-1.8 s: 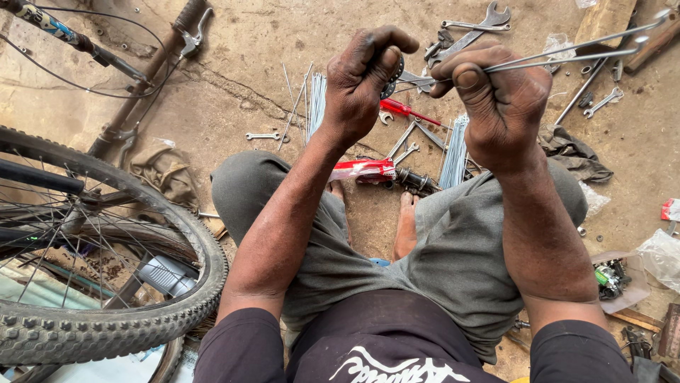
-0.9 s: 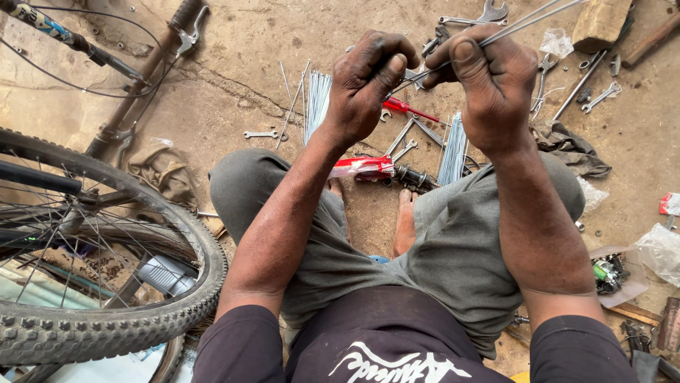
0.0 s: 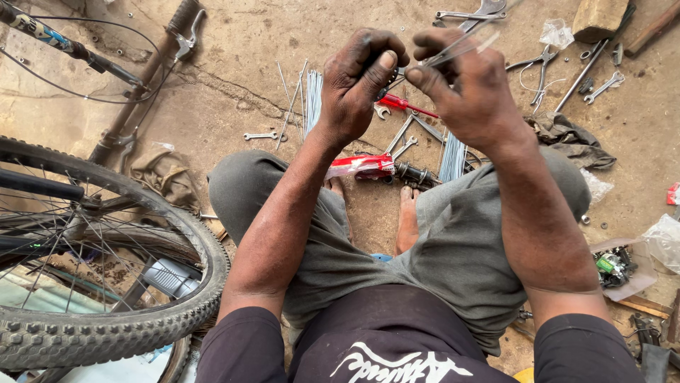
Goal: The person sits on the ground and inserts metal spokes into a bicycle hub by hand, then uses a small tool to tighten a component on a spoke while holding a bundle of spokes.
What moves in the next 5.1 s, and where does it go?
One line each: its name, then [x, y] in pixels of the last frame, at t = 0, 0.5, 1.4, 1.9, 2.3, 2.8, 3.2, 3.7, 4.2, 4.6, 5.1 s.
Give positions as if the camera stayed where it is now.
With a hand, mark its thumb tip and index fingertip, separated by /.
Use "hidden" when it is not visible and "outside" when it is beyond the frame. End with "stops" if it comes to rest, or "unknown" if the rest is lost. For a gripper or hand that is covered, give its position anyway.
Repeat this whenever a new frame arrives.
black bicycle hub: [389, 77] [387, 84] [376, 69] [380, 78] [377, 75] [372, 78] [377, 78] [379, 78] [384, 78] [380, 79] [389, 85]
bunch of silver spokes: hidden hidden [477, 141] [439, 216] [543, 133] [515, 62] [507, 76] [500, 80] [516, 81] [501, 82] [532, 70]
left hand: [392, 57]/[399, 54] [403, 60]/[388, 60] [400, 53]/[392, 41] [408, 55]/[396, 50] [409, 59]/[395, 57] [401, 61]/[387, 55] [409, 68]/[394, 61] [410, 69]/[397, 61] [408, 68]/[399, 57] [405, 69]/[394, 58] [414, 73]/[405, 63]
right hand: [417, 68]/[421, 50] [485, 99]/[490, 94] [470, 154]/[477, 153] [437, 198]/[432, 208] [518, 165]/[514, 158] [471, 69]/[458, 76] [459, 74]/[443, 69] [423, 78]/[422, 79] [463, 75]/[446, 75] [434, 74]/[425, 71] [490, 70]/[467, 73]

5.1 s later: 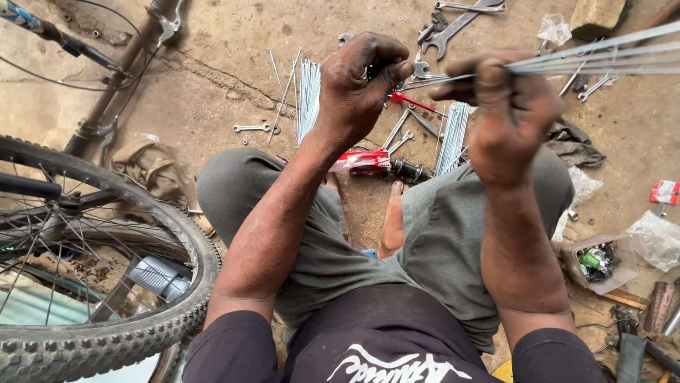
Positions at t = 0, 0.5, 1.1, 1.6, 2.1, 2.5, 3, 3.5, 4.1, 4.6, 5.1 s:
black bicycle hub: [385, 79] [387, 91] [384, 96] [393, 99] [393, 100] [392, 99] [391, 97] [393, 97] [394, 100] [409, 90] [397, 69]
bunch of silver spokes: [537, 66] [536, 55] [497, 45] [538, 35] [501, 67] [525, 44] [521, 45] [511, 45] [494, 45] hidden hidden
left hand: [410, 66]/[401, 56] [415, 77]/[406, 65] [416, 88]/[408, 77] [416, 87]/[409, 76] [415, 85]/[413, 75] [412, 83]/[413, 69] [413, 81]/[410, 66] [415, 81]/[415, 67] [415, 83]/[418, 68] [423, 71]/[428, 54] [388, 45]/[400, 37]
right hand: [492, 66]/[467, 68] [500, 61]/[474, 68] [463, 45]/[455, 62] [515, 46]/[487, 52] [462, 62]/[458, 75] [483, 61]/[466, 61] [472, 55]/[458, 55] [494, 51]/[481, 45] [482, 47]/[466, 48] [515, 31]/[503, 43] [442, 143]/[467, 147]

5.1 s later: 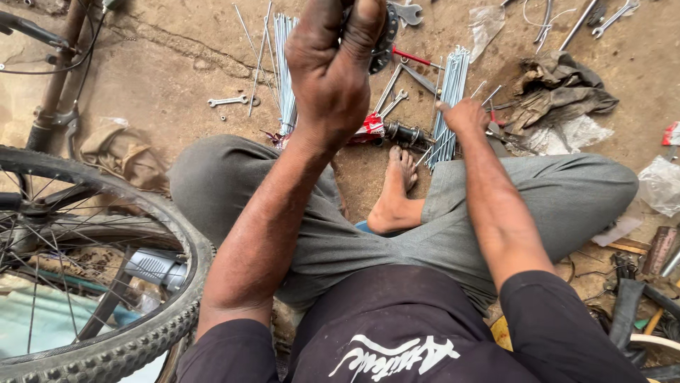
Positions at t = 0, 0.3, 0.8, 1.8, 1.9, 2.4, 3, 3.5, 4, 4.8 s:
black bicycle hub: [378, 40] [365, 51] [370, 50] [378, 60] [377, 60] [373, 63] [363, 55] [364, 61] [358, 50] [370, 60]
bunch of silver spokes: hidden [457, 89] [478, 69] [535, 83] [577, 113] [627, 191] [571, 157] [604, 20] outside outside
left hand: [365, 11]/outside [371, 11]/outside [404, 32]/[399, 15] [419, 46]/[404, 33] [416, 42]/[400, 33] [413, 42]/[399, 33] [409, 45]/[393, 47] [396, 40]/[384, 26] [393, 34]/[381, 21] [398, 44]/[390, 26]
right hand: [438, 106]/[465, 109] [449, 112]/[456, 109] [474, 84]/[469, 82] [515, 105]/[511, 110] [555, 118]/[562, 121] [607, 185]/[578, 169] [523, 173]/[509, 164] [553, 29]/[543, 19] [541, 1]/outside outside

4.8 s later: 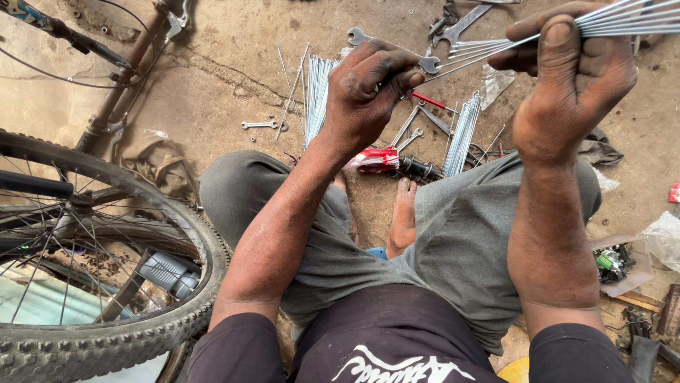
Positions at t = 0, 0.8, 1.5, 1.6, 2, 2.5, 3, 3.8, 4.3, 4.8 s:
black bicycle hub: [395, 89] [404, 96] [407, 95] [407, 96] [407, 96] [408, 96] [410, 86] [391, 100] [390, 79] [397, 92]
bunch of silver spokes: [584, 26] [565, 29] [525, 37] [480, 58] [554, 35] [537, 30] [567, 35] [576, 37] outside [567, 33]
left hand: [421, 77]/[415, 62] [424, 82]/[422, 65] [426, 81]/[426, 65] [425, 79]/[425, 62] [424, 78]/[424, 62] [425, 79]/[427, 63] [420, 69]/[421, 55] [396, 67]/[396, 54] [404, 65]/[397, 52] [416, 69]/[411, 57]
right hand: [558, 30]/[536, 30] [533, 43]/[506, 46] [483, 50]/[477, 54] [440, 70]/[455, 78] [515, 40]/[497, 46] [506, 36]/[489, 40] [525, 47]/[496, 46] [505, 50]/[492, 32] [508, 35]/[495, 38] [520, 39]/[505, 32]

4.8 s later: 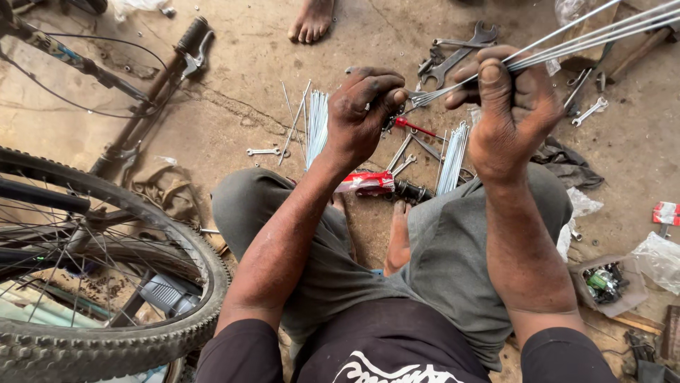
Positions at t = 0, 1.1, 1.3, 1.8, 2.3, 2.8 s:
black bicycle hub: [389, 113] [395, 117] [395, 118] [396, 118] [398, 121] [411, 120]
bunch of silver spokes: [531, 61] [546, 69] [546, 70] [501, 53] hidden hidden
left hand: [405, 93]/[400, 83] [410, 98]/[410, 87] [410, 100]/[411, 88] [412, 103]/[410, 91] [413, 106]/[412, 93] [427, 101]/[423, 88]
right hand: [492, 66]/[479, 60] [514, 74]/[495, 72] [515, 73]/[495, 71] [448, 77]/[452, 78] [480, 89]/[483, 99] [462, 174]/[467, 181]

